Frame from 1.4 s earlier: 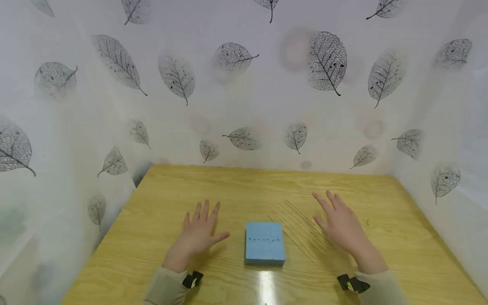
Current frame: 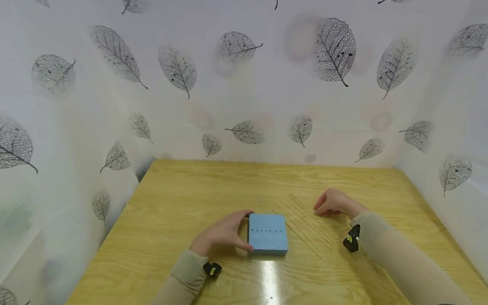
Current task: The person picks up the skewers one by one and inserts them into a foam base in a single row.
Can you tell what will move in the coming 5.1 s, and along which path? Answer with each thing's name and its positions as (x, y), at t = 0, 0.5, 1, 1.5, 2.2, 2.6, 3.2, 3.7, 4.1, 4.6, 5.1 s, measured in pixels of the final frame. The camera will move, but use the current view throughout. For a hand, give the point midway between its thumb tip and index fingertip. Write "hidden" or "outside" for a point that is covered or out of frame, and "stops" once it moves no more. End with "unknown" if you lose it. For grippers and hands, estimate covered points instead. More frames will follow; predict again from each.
blue foam block: (268, 234) (259, 223) (256, 221) (252, 218) stops
thin bamboo skewer: (314, 215) (314, 213) (313, 181) (281, 169) (244, 187) (242, 190) stops
left hand: (254, 230) (245, 220) (243, 217) stops
right hand: (316, 214) (315, 214) (311, 184) (278, 177) (244, 193) (241, 196) (248, 198) (294, 185) (307, 196) (313, 208) (311, 214)

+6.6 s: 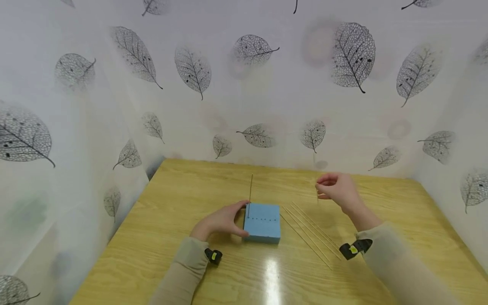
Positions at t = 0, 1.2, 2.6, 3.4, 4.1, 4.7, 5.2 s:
thin bamboo skewer: (316, 180) (258, 192) (255, 196) stops
right hand: (316, 184) (258, 192) (258, 200) (304, 199) (312, 215) (311, 221) (314, 220)

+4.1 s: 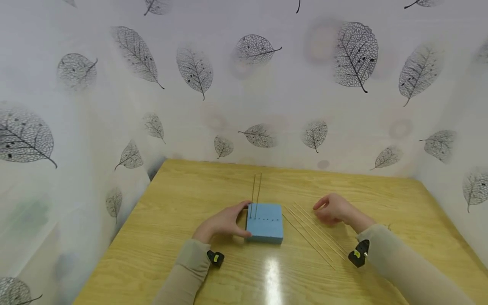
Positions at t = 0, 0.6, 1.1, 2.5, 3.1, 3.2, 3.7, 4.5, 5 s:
thin bamboo skewer: (322, 230) (322, 230) (322, 227) (299, 181) (272, 192) (270, 193) (266, 196) stops
right hand: (315, 215) (314, 221) (316, 220) (297, 181) (271, 193) (269, 194) (265, 194) (261, 198) (268, 197)

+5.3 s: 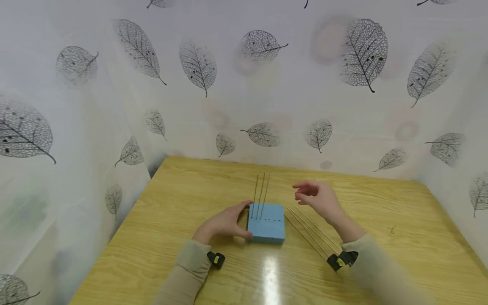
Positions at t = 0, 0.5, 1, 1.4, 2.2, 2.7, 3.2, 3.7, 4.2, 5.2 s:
thin bamboo skewer: (318, 229) (318, 229) (318, 229) (318, 229) (323, 232) (327, 216) (319, 189) (306, 182) (283, 190) (272, 199)
right hand: (294, 192) (312, 207) (315, 221) (316, 225) (319, 225) (322, 210) (317, 188) (306, 183) (282, 193) (271, 201)

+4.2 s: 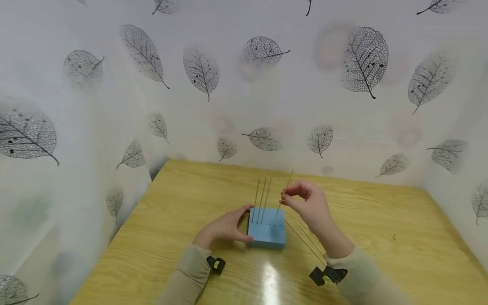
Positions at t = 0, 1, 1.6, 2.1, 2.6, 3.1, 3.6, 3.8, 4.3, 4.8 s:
thin bamboo skewer: (284, 194) (272, 202) stops
thin bamboo skewer: (320, 240) (320, 240) (320, 240) (320, 240) (320, 240) (320, 240) (320, 240) (321, 241) (323, 237) (320, 219)
right hand: (284, 197) (272, 205) (276, 211) (307, 213) (313, 224) (315, 233) (316, 236) (317, 236) (319, 233) (316, 215)

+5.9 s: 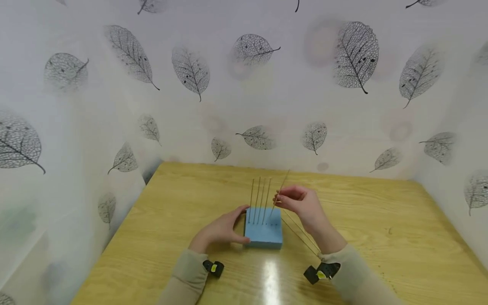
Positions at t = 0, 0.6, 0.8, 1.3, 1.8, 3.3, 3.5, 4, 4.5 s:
thin bamboo skewer: (278, 196) (271, 200) stops
right hand: (278, 196) (270, 202) (269, 205) (269, 207) (285, 205) (310, 230) (308, 233) stops

